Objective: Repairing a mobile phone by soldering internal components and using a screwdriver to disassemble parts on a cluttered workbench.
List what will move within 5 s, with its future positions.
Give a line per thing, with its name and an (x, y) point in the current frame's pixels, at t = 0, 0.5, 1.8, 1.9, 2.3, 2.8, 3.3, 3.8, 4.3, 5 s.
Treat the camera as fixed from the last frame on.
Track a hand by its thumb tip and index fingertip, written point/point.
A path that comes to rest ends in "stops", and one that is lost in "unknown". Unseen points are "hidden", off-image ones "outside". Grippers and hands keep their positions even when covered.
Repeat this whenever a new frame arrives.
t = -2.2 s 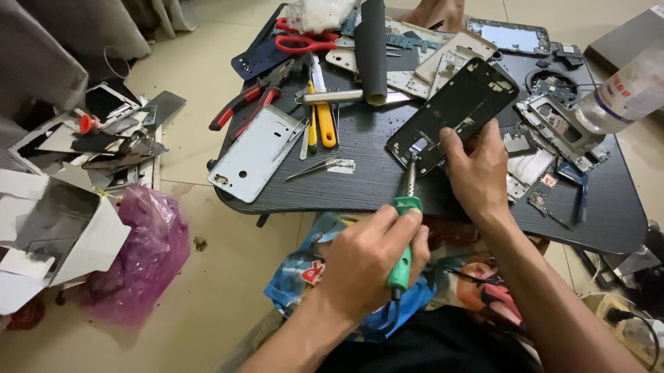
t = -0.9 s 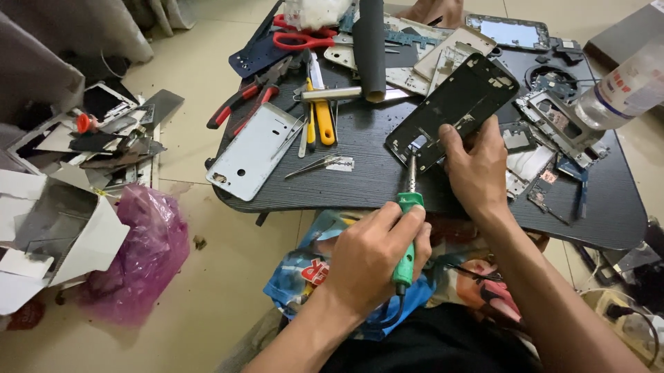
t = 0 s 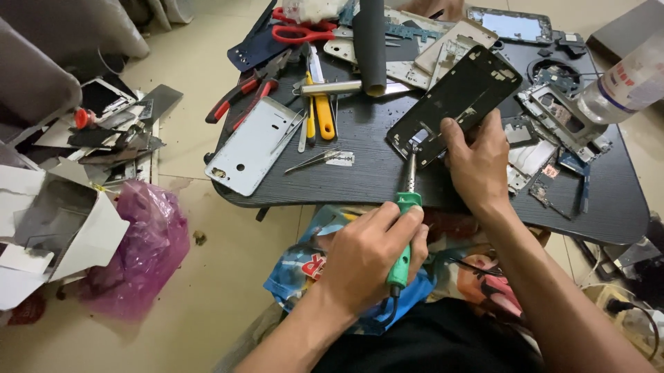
green-handled soldering iron: (406, 219) (401, 216) (409, 213) (420, 215) (394, 204) (380, 194) (391, 198) (391, 194) (387, 192) (378, 174)
black phone frame: (453, 107) (453, 107) (455, 105) (452, 107) (466, 108) (461, 118) stops
left hand: (418, 227)/(421, 213) (411, 222)/(416, 210) (422, 221)/(424, 208) (432, 226)/(433, 210) (398, 210)/(405, 197) (398, 206)/(390, 188) (406, 209)/(399, 195) (408, 209)/(403, 193) (397, 201)/(398, 192) (381, 170)/(387, 171)
right hand: (449, 124)/(460, 123) (448, 125)/(460, 123) (450, 123)/(462, 124) (449, 124)/(459, 119) (479, 113)/(486, 122) (471, 134)/(485, 131) (472, 136)/(475, 133) (469, 136)/(469, 134) (464, 136)/(460, 137) (472, 131)/(465, 136)

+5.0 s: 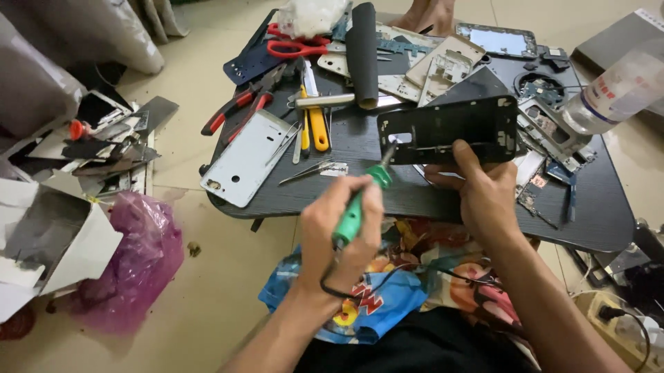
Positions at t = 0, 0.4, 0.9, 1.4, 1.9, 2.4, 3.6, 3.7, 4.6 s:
green-handled soldering iron: (370, 189) (368, 180) (374, 180) (377, 188) (369, 203) (364, 196) (388, 206) (387, 202) (380, 212)
black phone frame: (447, 132) (449, 131) (451, 132) (453, 134) (432, 125) (383, 135) stops
left hand: (374, 185)/(379, 185) (362, 172)/(372, 177) (364, 171)/(378, 179) (371, 181)/(383, 190) (360, 197)/(374, 201) (356, 186)/(369, 192) (403, 212)/(397, 205) (400, 209)/(395, 202) (385, 228)/(389, 210)
right hand: (461, 145)/(455, 150) (460, 146)/(456, 150) (463, 145)/(456, 151) (465, 147)/(462, 152) (444, 112)/(453, 120) (418, 172)/(426, 176) (433, 168)/(442, 154) (423, 178)/(440, 151) (424, 175)/(444, 146)

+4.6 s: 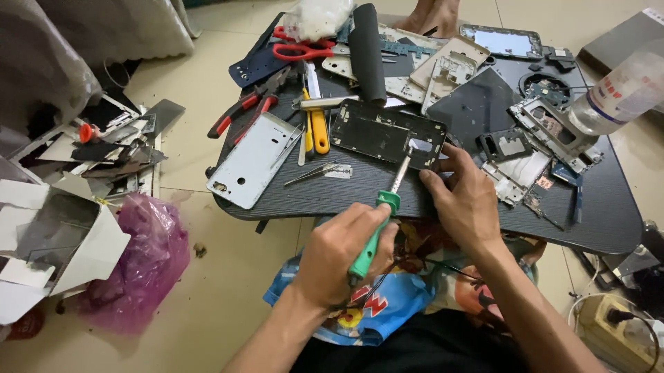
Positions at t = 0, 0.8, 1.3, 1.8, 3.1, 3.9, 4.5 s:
green-handled soldering iron: (383, 212) (384, 211) (384, 217) (379, 213) (355, 177) (359, 183) (364, 185)
left hand: (388, 228)/(391, 210) (391, 232)/(391, 214) (392, 234)/(390, 220) (389, 226)/(386, 215) (361, 162)/(363, 179) (359, 176)/(362, 182) (365, 176)/(365, 185)

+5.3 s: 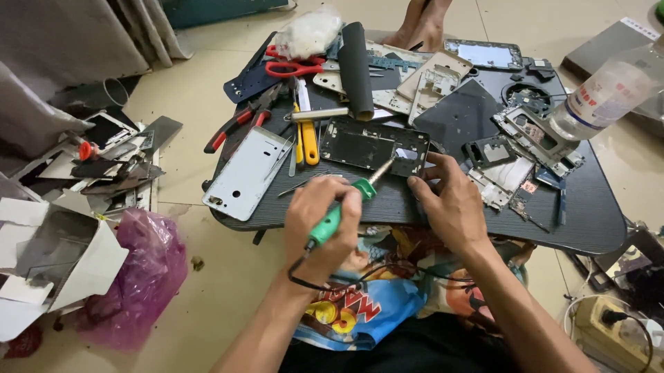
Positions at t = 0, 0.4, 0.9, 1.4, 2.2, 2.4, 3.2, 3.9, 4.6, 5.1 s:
green-handled soldering iron: (355, 197) (353, 200) (356, 201) (353, 197) (361, 207) (358, 209) (329, 183) (328, 183) (353, 205) (356, 208)
left hand: (355, 189)/(355, 197) (354, 193)/(353, 200) (358, 193)/(357, 200) (354, 187)/(353, 196) (367, 205)/(366, 209) (366, 206)/(363, 209) (322, 169)/(331, 189) (326, 178)/(329, 185) (368, 209)/(357, 200) (369, 212)/(360, 203)

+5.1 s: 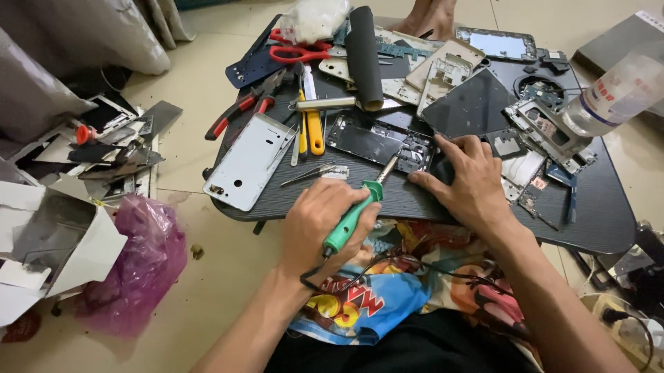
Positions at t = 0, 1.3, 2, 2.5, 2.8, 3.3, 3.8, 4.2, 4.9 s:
green-handled soldering iron: (364, 201) (341, 190) (326, 182) (384, 221) (382, 218) (377, 214) (380, 219) stops
black phone frame: (381, 144) (379, 144) (392, 163) (418, 135) stops
left hand: (377, 205)/(368, 195) (359, 202)/(344, 180) (346, 189)/(326, 171) (399, 235)/(389, 214) (396, 235)/(387, 213) (388, 226)/(381, 208) (392, 235)/(385, 215) stops
right hand: (413, 176)/(436, 138) (403, 162)/(437, 140) (420, 153)/(424, 152) (443, 140)/(433, 150) (442, 139)/(432, 154) (440, 137)/(431, 155) (443, 137)/(432, 146) (442, 137)/(434, 145) (442, 137)/(431, 153)

